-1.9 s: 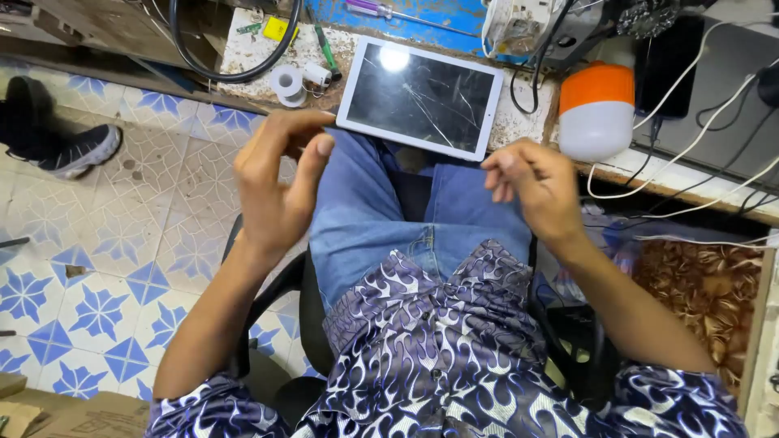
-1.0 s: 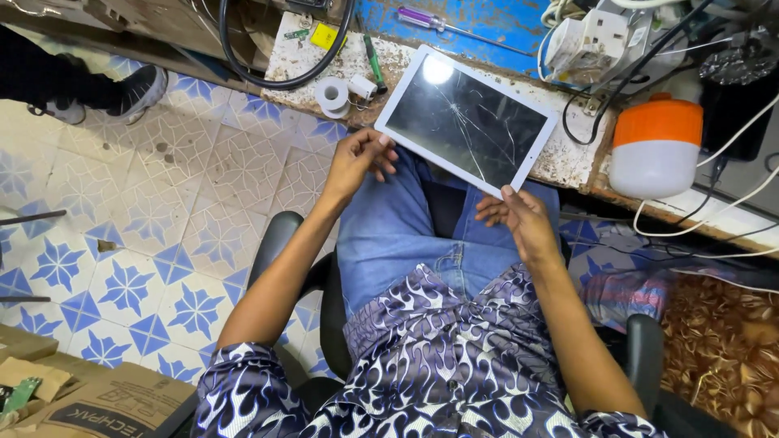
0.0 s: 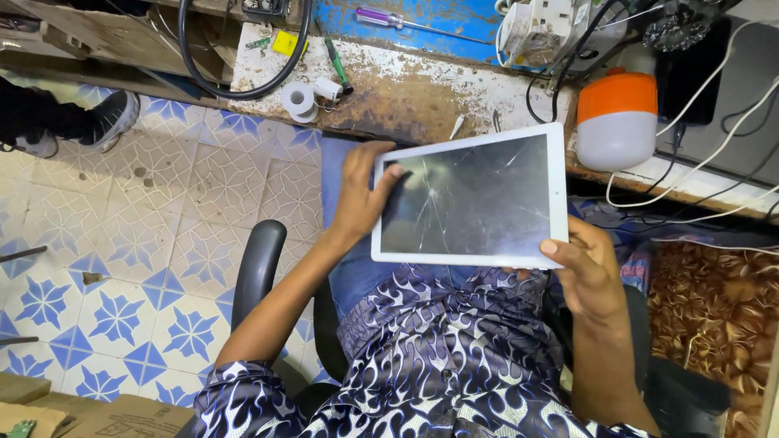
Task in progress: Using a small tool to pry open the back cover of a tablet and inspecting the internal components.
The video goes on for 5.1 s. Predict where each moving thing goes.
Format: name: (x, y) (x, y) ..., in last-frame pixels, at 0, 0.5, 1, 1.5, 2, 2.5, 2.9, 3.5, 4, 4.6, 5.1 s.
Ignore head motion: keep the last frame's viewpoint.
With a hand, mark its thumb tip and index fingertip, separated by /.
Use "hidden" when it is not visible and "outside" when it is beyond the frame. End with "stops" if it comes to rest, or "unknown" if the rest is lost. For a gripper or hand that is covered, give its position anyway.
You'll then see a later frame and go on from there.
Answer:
white and silver tablet with cracked screen: (470, 198) (427, 259) (372, 229) (375, 222) (363, 221) (355, 220) (355, 217) (353, 228) (354, 225) (361, 229) (360, 229)
small green screwdriver: (335, 61) (335, 61) (335, 61) (335, 61) (345, 59) (354, 57) (370, 107) (369, 198) (368, 198) (370, 203) (355, 198)
left hand: (398, 167)/(392, 145) (440, 225)/(457, 242) (429, 219)/(446, 232) (343, 220)/(358, 227) (364, 167)/(383, 169) (347, 158)/(364, 155) (354, 161)/(372, 157) (347, 163)/(374, 158) (351, 163)/(376, 160) (358, 165)/(383, 162) (360, 165)/(380, 163)
right hand: (541, 252)/(528, 227) (419, 272)/(409, 231) (355, 191)/(353, 172) (356, 67)/(344, 51) (340, 58)/(340, 44) (351, 55)/(360, 63) (384, 114)/(389, 109) (383, 202)/(381, 197) (384, 202)/(381, 197) (385, 202)/(378, 198) (358, 201)/(370, 192)

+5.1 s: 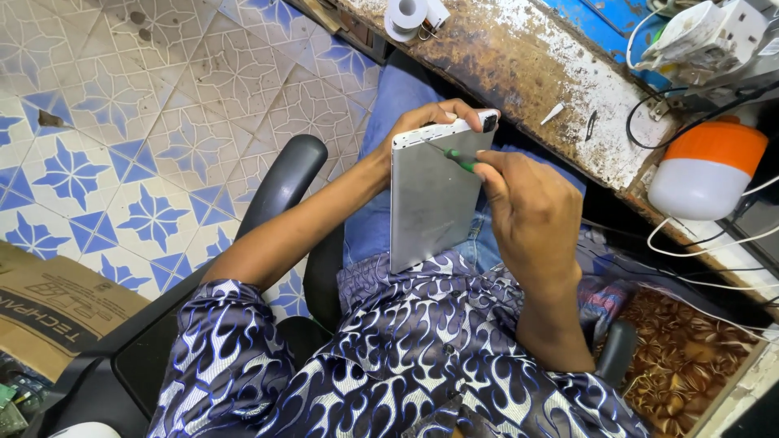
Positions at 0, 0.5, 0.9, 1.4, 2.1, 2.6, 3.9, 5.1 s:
white and silver tablet with cracked screen: (437, 193) (439, 194) (438, 192) (435, 191) (448, 185) (464, 185) (462, 179) (468, 183)
small green screwdriver: (465, 163) (465, 157) (468, 155) (470, 157) (489, 153) (588, 130) (586, 110) (519, 160)
left hand: (455, 122)/(476, 128) (452, 120)/(478, 125) (453, 118)/(481, 123) (449, 115)/(478, 119) (471, 106)/(504, 110) (502, 109)/(521, 101) (526, 68)/(519, 76) (502, 113)/(528, 108)
right hand: (479, 170)/(481, 161) (493, 176)/(480, 155) (489, 171)/(477, 148) (485, 168)/(476, 144) (502, 163)/(498, 151) (610, 143)/(598, 140) (610, 129)/(599, 113) (538, 179)/(529, 170)

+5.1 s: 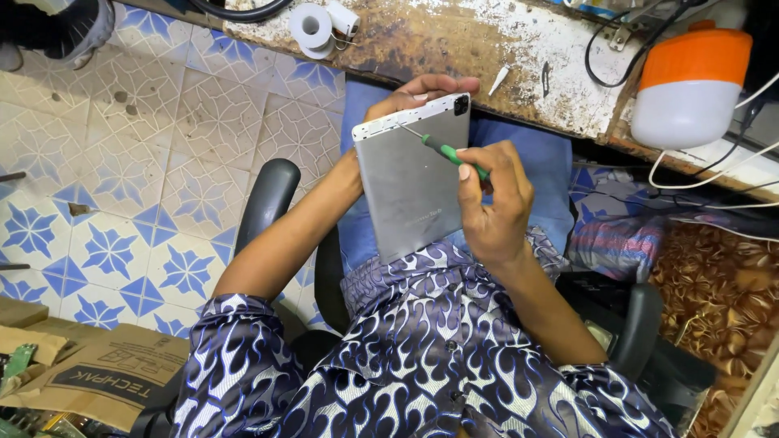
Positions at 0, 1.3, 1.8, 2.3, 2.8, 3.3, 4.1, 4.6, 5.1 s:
small green screwdriver: (444, 150) (445, 145) (442, 133) (436, 138) (441, 136) (494, 87) (490, 78) (504, 85) (527, 105)
left hand: (426, 101)/(453, 88) (431, 102)/(448, 97) (429, 98)/(448, 94) (426, 98)/(445, 93) (425, 94)/(442, 92) (441, 61)/(461, 67) (448, 45)/(453, 65) (445, 48)/(460, 52) (440, 55)/(456, 39)
right hand: (467, 165)/(460, 156) (454, 157)/(464, 132) (464, 146)/(458, 127) (457, 145)/(451, 140) (462, 143)/(458, 138) (513, 98)/(507, 92) (508, 88)/(506, 83) (523, 96)/(519, 91) (549, 117)/(544, 111)

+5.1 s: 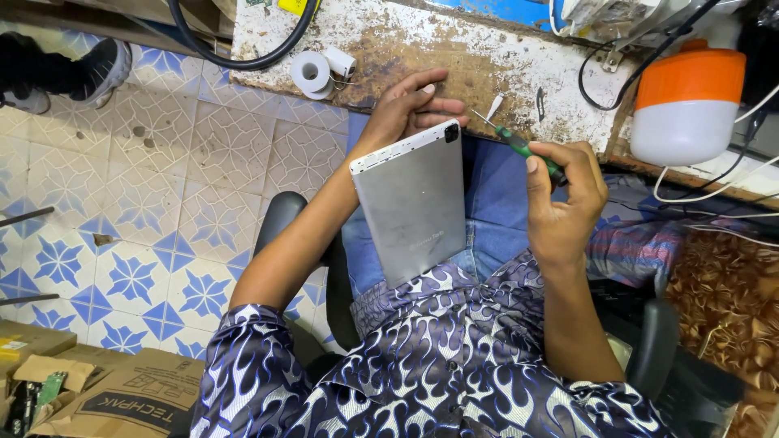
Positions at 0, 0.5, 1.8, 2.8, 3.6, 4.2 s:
small green screwdriver: (515, 142) (463, 184) (452, 182) (457, 180) (463, 172) (501, 123)
left hand: (432, 92)/(447, 75) (437, 123)/(448, 113) (441, 135)/(461, 119) (439, 132)/(460, 116) (436, 130)/(456, 114) (443, 98)/(448, 88)
right hand: (536, 154)/(532, 147) (484, 200)/(480, 191) (465, 195)/(460, 186) (488, 189)/(481, 158) (485, 182)/(479, 174) (517, 142)/(513, 127)

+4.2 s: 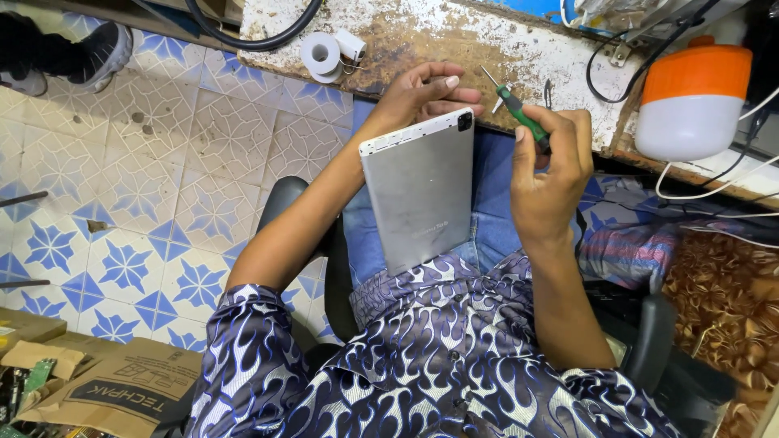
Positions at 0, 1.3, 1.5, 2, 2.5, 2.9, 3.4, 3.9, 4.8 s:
white and silver tablet with cracked screen: (421, 192) (416, 192) (419, 196) (424, 198) (433, 204) (434, 209) (433, 196) (425, 193) (423, 197)
small green screwdriver: (514, 106) (478, 134) (497, 138) (510, 143) (526, 154) (530, 164) (502, 150) (486, 157) (446, 136)
left hand: (454, 83)/(458, 75) (455, 70)/(448, 78) (447, 58)/(454, 66) (451, 66)/(449, 67) (438, 105)/(462, 105) (407, 162)/(455, 147) (403, 135)/(450, 121) (394, 133)/(442, 111) (404, 134)/(446, 117)
right hand: (529, 125)/(526, 110) (458, 142)/(457, 141) (462, 153)/(464, 149) (473, 160)/(476, 158) (490, 162)/(489, 163) (493, 172)/(492, 176) (492, 157)/(501, 130) (510, 179)/(502, 169) (482, 152)/(451, 137)

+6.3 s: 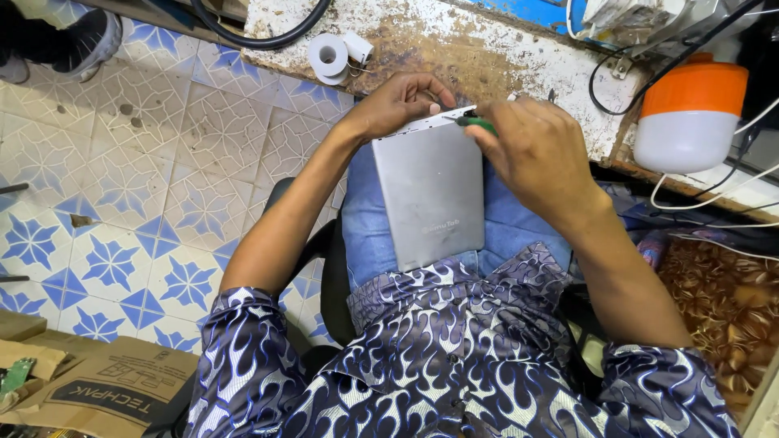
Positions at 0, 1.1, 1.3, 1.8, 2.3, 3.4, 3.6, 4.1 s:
white and silver tablet with cracked screen: (432, 191) (432, 190) (434, 189) (453, 186) stops
small green screwdriver: (475, 122) (517, 100) (533, 102) (577, 119) (535, 111) (548, 121) (550, 124) hidden
left hand: (442, 108)/(451, 106) (451, 121)/(450, 102) (458, 125)/(459, 106) (485, 124)/(486, 105) (472, 91)/(475, 79) (470, 82)/(468, 86) (481, 99)/(480, 104) (481, 105)/(480, 108)
right hand: (466, 132)/(487, 120) (538, 107)/(531, 100) (556, 109)/(549, 104) (604, 130)/(596, 123) (554, 116)/(552, 112) (570, 131)/(565, 119) (568, 133)/(564, 121) (520, 110)/(541, 115)

